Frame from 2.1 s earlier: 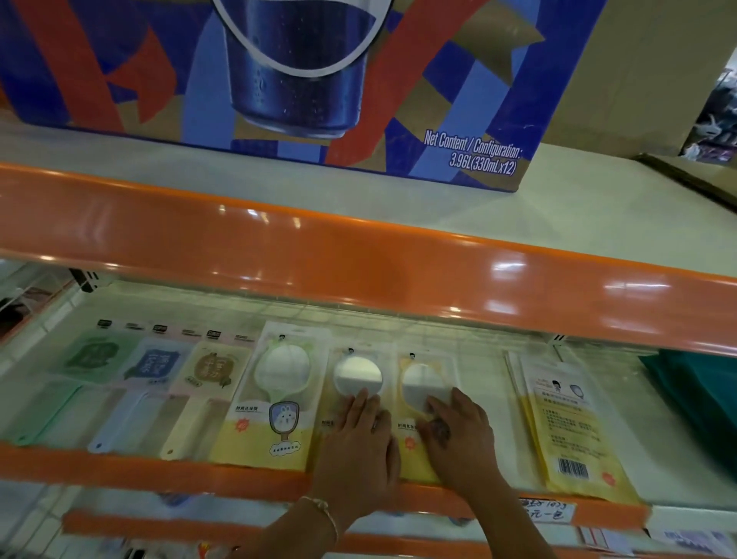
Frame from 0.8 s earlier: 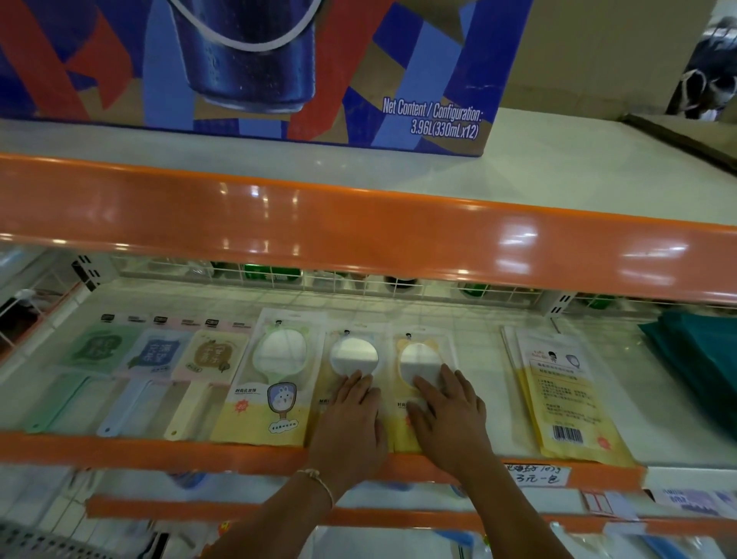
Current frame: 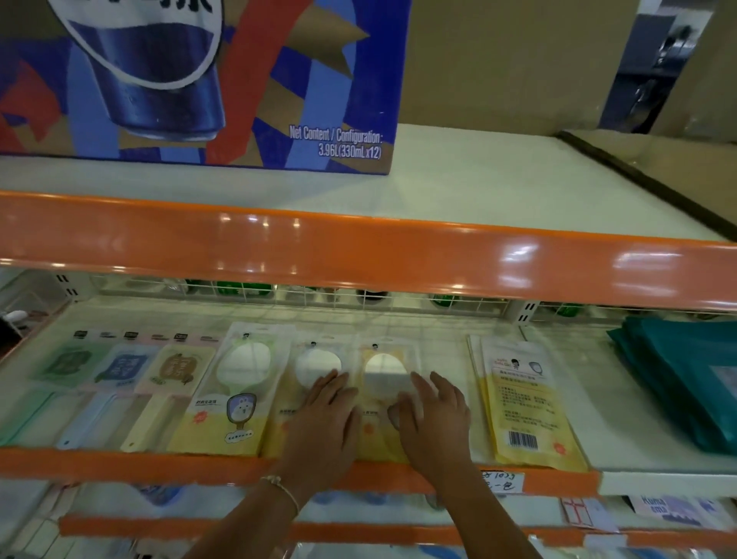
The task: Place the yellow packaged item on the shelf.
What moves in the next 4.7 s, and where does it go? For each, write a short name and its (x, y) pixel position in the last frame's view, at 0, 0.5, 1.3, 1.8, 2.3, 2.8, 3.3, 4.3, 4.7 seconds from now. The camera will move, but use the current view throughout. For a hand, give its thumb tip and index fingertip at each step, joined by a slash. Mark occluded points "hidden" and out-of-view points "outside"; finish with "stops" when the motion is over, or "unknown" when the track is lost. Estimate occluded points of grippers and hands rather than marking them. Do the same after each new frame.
yellow packaged pink hand mirror: (523, 402) (528, 401) (514, 371) (459, 409) (465, 427) (467, 408) (455, 395) (456, 389) (455, 385)
left hand: (357, 407)/(356, 398) (514, 413)/(505, 391) (501, 349)/(512, 356) (428, 369)/(443, 360) (387, 395)/(383, 369) (395, 425)/(381, 397) stops
right hand: (403, 394)/(412, 374) (527, 428)/(559, 413) (538, 413)/(515, 405) (502, 365)/(496, 347) (489, 395)/(486, 391) (479, 388)/(487, 382) (447, 409)/(449, 379) (433, 402)/(449, 374) (435, 405)/(448, 377)

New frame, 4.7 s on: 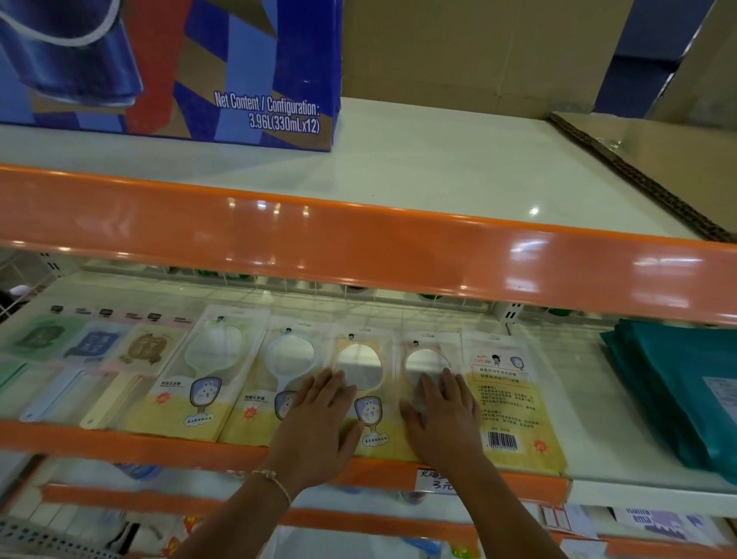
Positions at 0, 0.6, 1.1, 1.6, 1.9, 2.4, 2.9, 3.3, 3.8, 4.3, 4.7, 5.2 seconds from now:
yellow packaged pink hand mirror: (508, 402) (510, 387) (531, 401) (607, 395) (531, 359) (455, 428) (404, 454) (464, 412) (452, 397) (434, 397) (435, 396) (438, 381)
left hand: (360, 420)/(349, 391) (390, 407)/(377, 380) (483, 446)/(472, 411) (516, 404)/(503, 395) (516, 355)/(519, 363) (428, 372)/(439, 373) (390, 431)/(394, 442) (386, 405)/(385, 412) (396, 420)/(391, 402) (406, 423)/(395, 397) stops
right hand: (405, 401)/(424, 372) (485, 398)/(512, 381) (511, 419)/(549, 388) (590, 384)/(580, 388) (538, 424)/(504, 393) (471, 386)/(483, 413) (420, 429)/(413, 433) (478, 390)/(475, 398) (456, 372)/(458, 376) (439, 408)/(449, 396) (422, 407)/(435, 392) (425, 407)/(435, 386)

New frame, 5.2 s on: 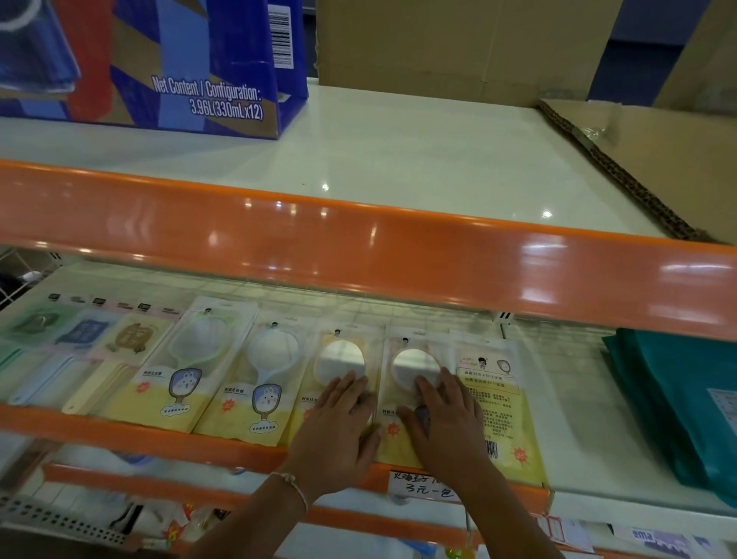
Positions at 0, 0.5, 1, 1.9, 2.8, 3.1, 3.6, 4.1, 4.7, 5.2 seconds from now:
yellow packaged orange hand mirror: (497, 409) (490, 402) (514, 407) (437, 392) (367, 404) (356, 383) (341, 382) (337, 384) (332, 386) (340, 381)
left hand: (382, 424)/(374, 394) (433, 431)/(428, 399) (488, 430)/(483, 396) (400, 348)/(415, 350) (276, 364)/(286, 359) (284, 396)/(292, 383) (290, 402)/(293, 393) (287, 401)/(291, 391) (287, 400)/(289, 392) (286, 399)/(291, 386)
right hand: (403, 407)/(418, 387) (480, 425)/(520, 400) (548, 421)/(549, 393) (468, 394)/(462, 389) (388, 376)/(383, 392) (377, 361)/(376, 378) (346, 392)/(365, 400) (322, 394)/(345, 384) (319, 404)/(333, 398) (317, 422)/(328, 405)

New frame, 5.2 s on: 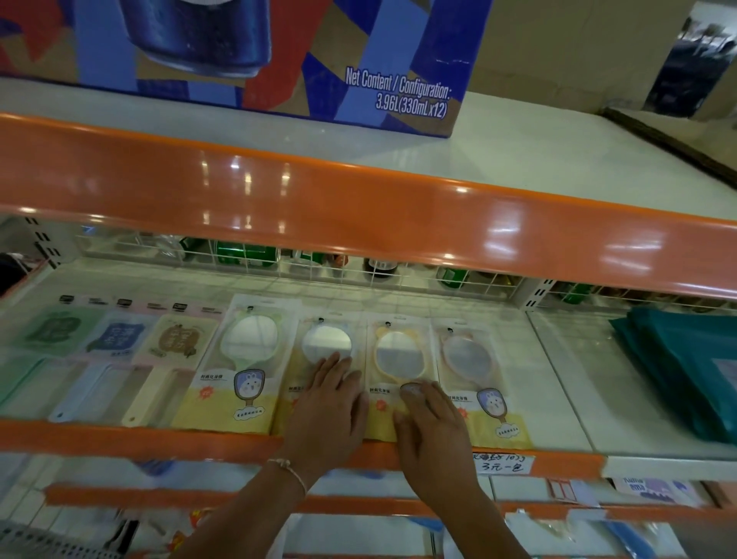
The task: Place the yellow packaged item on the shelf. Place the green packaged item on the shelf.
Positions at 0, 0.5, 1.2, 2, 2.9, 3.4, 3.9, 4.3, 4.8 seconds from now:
teal cartoon mirror pouch: (691, 369) (691, 369) (691, 369) (691, 369) (691, 369) (691, 369) (665, 379) (666, 384) (657, 371)
left hand: (362, 393)/(356, 381) (464, 416)/(449, 381) (432, 398)/(419, 386) (441, 402)/(417, 378) (449, 402)/(423, 376) (574, 372)/(546, 344) outside/(706, 360) outside/(721, 356) outside/(722, 353)
right hand: (400, 413)/(399, 396) (508, 407)/(512, 391) (515, 421)/(510, 403) (499, 428)/(501, 405) (510, 421)/(508, 406) (611, 383)/(611, 358) outside outside outside

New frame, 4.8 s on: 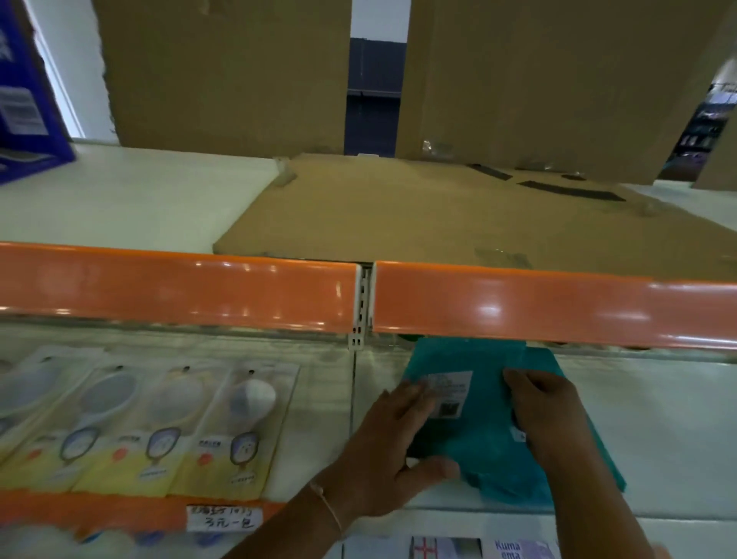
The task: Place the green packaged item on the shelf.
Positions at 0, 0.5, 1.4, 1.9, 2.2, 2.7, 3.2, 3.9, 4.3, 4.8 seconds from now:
teal cartoon mirror pouch: (466, 409) (325, 375) (362, 437) (352, 436) (351, 434) (354, 433) (360, 432) (322, 434) stops
teal cartoon mirror pouch: (576, 444) (576, 444) (576, 444) (576, 444) (576, 444) (576, 444) (576, 444) (576, 444) (575, 429) (585, 433)
left hand: (454, 454)/(440, 382) (332, 389)/(334, 368) (298, 455)/(301, 476) (297, 463)/(292, 398) (292, 477)/(281, 427) (320, 470)/(313, 462) (351, 437)/(341, 420) (559, 483)/(515, 427) (543, 471)/(513, 421) (540, 476)/(527, 415)
right hand: (504, 374)/(509, 397) (418, 362)/(394, 380) (383, 437)/(382, 421) (371, 444)/(385, 427) (369, 451)/(392, 435) (369, 457)/(383, 440) (394, 428)/(406, 412) (595, 446)/(592, 441) (605, 444)/(596, 426) (611, 433)/(603, 412)

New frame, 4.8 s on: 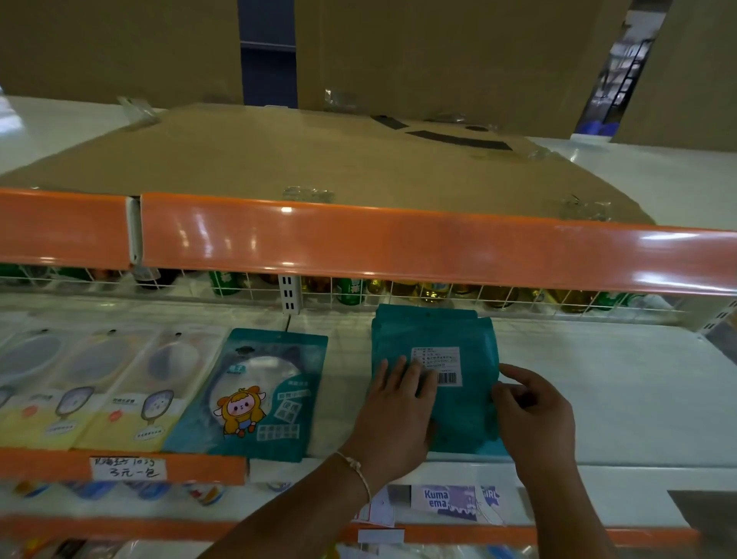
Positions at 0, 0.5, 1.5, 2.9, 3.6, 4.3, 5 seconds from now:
teal cartoon mirror pouch: (440, 380) (397, 325) (346, 357) (251, 389) (263, 390) (258, 388) (255, 390)
stack of teal pouches: (428, 312) (428, 312) (428, 312) (428, 312) (428, 312) (428, 312) (429, 376)
left hand: (434, 427)/(430, 371) (383, 337)/(390, 336) (305, 385)/(311, 384) (190, 410)/(200, 383) (226, 433)/(231, 399) (223, 407)/(232, 366) (406, 388)/(390, 350)
right hand: (500, 385)/(496, 366) (427, 390)/(417, 396) (366, 374)/(373, 355) (295, 409)/(313, 389) (288, 399)/(306, 381) (296, 392)/(316, 383) (453, 391)/(484, 372)

